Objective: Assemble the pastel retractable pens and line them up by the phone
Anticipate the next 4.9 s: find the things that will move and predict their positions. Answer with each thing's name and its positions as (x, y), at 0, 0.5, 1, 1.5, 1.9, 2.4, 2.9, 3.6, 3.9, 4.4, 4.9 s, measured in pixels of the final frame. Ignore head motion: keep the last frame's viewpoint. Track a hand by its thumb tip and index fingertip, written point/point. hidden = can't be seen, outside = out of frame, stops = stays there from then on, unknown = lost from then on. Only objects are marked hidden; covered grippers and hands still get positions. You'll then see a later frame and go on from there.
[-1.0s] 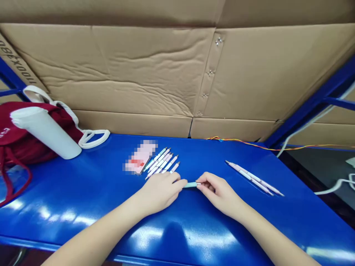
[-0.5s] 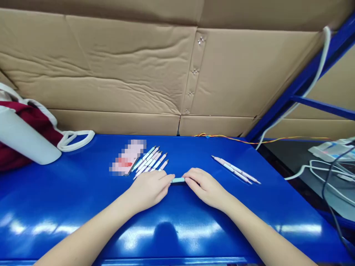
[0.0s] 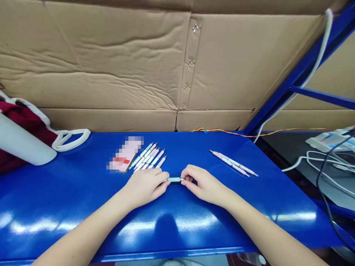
mint green pen: (169, 180) (168, 179) (168, 180) (163, 171) (169, 181) (169, 177) (167, 174) (165, 174) (165, 175) (166, 179) (163, 171)
small metal pen tip: (182, 180) (181, 177) (181, 179) (183, 172) (186, 179) (182, 178) (182, 178) (182, 178) (182, 178) hidden hidden
tiny metal spring: hidden hidden hidden hidden hidden hidden (182, 169) (182, 170) (182, 170) (180, 177) (177, 166)
left hand: (167, 182)/(166, 181) (167, 181)/(166, 180) (167, 182)/(167, 181) (163, 174)/(164, 173) (168, 183)/(173, 183) (167, 178)/(170, 179) (170, 179)/(170, 175) (166, 178)/(167, 178) (166, 179)/(167, 177) (167, 182)/(169, 179) (164, 175)/(166, 171)
right hand: (183, 181)/(183, 182) (180, 179)/(179, 178) (181, 178)/(183, 183) (185, 173)/(184, 175) (175, 180)/(175, 184) (182, 181)/(179, 174) (185, 169)/(184, 172) (188, 170)/(186, 172) (188, 170)/(186, 172) (181, 176)/(179, 177) (185, 177)/(180, 179)

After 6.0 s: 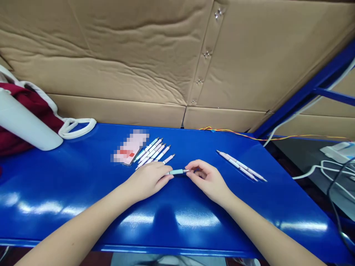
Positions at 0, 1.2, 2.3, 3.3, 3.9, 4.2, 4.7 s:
mint green pen: (170, 173) (170, 177) (169, 174) (168, 159) stops
pastel pink pen: (237, 166) (237, 166) (237, 166) (196, 176) (175, 177) (174, 175) (173, 175)
small metal pen tip: (186, 171) (185, 176) (185, 165) (175, 151) stops
left hand: (171, 177)/(174, 174) (172, 179)/(172, 179) (169, 176)/(164, 177) (177, 177)/(170, 175) stops
right hand: (187, 171)/(187, 170) (185, 177)/(185, 178) (192, 168)/(190, 167) (205, 162)/(207, 158) (189, 179)/(188, 184) (188, 177)/(187, 179) (186, 175)/(187, 184)

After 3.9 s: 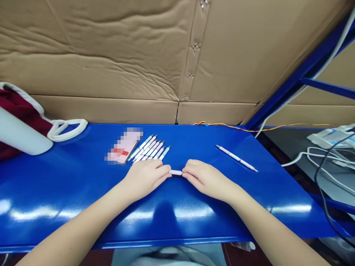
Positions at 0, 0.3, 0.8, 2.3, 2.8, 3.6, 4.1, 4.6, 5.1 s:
pastel pink pen: (170, 172) (169, 171) (167, 170) (163, 165) (165, 167) (163, 166) (161, 165) (161, 167) (163, 169)
tiny metal spring: hidden hidden hidden hidden hidden (179, 169) (181, 169) (186, 163) (179, 166)
left hand: (169, 175)/(168, 171) (168, 173)/(166, 171) (166, 171)/(166, 169) (164, 167)/(164, 167) (165, 169)/(165, 171) (165, 168)/(165, 169) (162, 167)/(161, 167) (162, 169)/(162, 168) (163, 171)/(162, 171)
right hand: (184, 173)/(184, 178) (183, 171)/(182, 174) (181, 169)/(183, 178) (188, 170)/(184, 170) (185, 174)/(181, 174) (191, 169)/(186, 167) (181, 171)/(180, 168) (188, 160)/(189, 162) (184, 166)/(183, 166)

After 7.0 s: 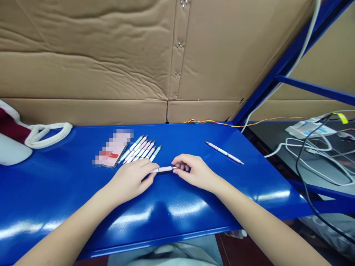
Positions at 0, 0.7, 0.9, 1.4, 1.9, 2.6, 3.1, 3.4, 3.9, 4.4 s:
pastel pink pen: (159, 170) (160, 168) (160, 169) (160, 169) (160, 168) (162, 169) (153, 166) (151, 165) (155, 159) (155, 159)
pastel pink pen: (224, 153) (224, 153) (224, 153) (224, 153) (224, 153) (224, 153) (211, 145) (212, 161) (165, 161) (162, 172)
small metal pen tip: (174, 168) (175, 167) (175, 167) (176, 167) hidden hidden (162, 153) stops
left hand: (153, 173)/(159, 170) (154, 172)/(160, 168) (155, 172)/(161, 168) (155, 172)/(161, 169) (155, 172)/(161, 168) (156, 173)/(162, 168) (156, 166)/(151, 168) (154, 163)/(149, 164) (160, 173)/(159, 163) (158, 174)/(161, 171)
right hand: (175, 169)/(173, 168) (174, 165)/(173, 169) (174, 164)/(175, 171) (173, 171)/(170, 167) (175, 166)/(176, 171) (173, 167)/(175, 174) (203, 145)/(207, 142) (203, 140)/(205, 142) (177, 155)/(182, 158) (173, 171)/(175, 178)

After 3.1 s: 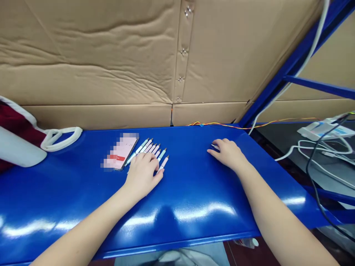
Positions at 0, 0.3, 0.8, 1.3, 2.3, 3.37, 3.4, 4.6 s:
pastel pink pen: (217, 148) (218, 165) (171, 165) (168, 176) (164, 174) (161, 172) stops
small metal pen tip: hidden hidden hidden hidden (178, 174) (183, 168) (184, 167) hidden
left hand: (162, 169)/(156, 172) (160, 166)/(154, 168) (166, 176)/(165, 166) (164, 178)/(166, 175) (162, 176)/(165, 173) (161, 173)/(162, 171) (161, 173)/(162, 171) (170, 180)/(171, 180)
right hand: (209, 148)/(213, 145) (209, 143)/(210, 146) (183, 158)/(188, 161) (179, 175)/(181, 182) (178, 170)/(181, 179) (186, 168)/(186, 169) (187, 167)/(186, 168) (182, 174)/(183, 176)

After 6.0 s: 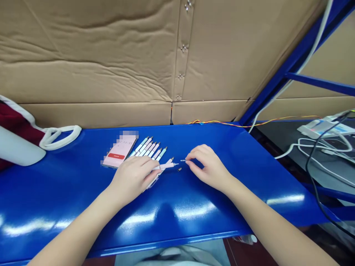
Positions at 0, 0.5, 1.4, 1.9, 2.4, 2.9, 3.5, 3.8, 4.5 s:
tiny metal spring: (183, 160) (180, 164) (176, 162) (176, 165) hidden hidden hidden hidden hidden
left hand: (159, 170)/(158, 168) (160, 170)/(158, 168) (158, 168)/(158, 166) (160, 171)/(159, 169) (161, 174)/(161, 173) (161, 174)/(164, 169) (163, 173)/(164, 172) stops
right hand: (188, 161)/(187, 162) (188, 164)/(185, 166) (182, 172)/(176, 170) (183, 166)/(180, 166) (179, 170)/(175, 170) (178, 166)/(178, 174) (176, 175)/(173, 169) (178, 170)/(177, 176) (179, 168)/(180, 177)

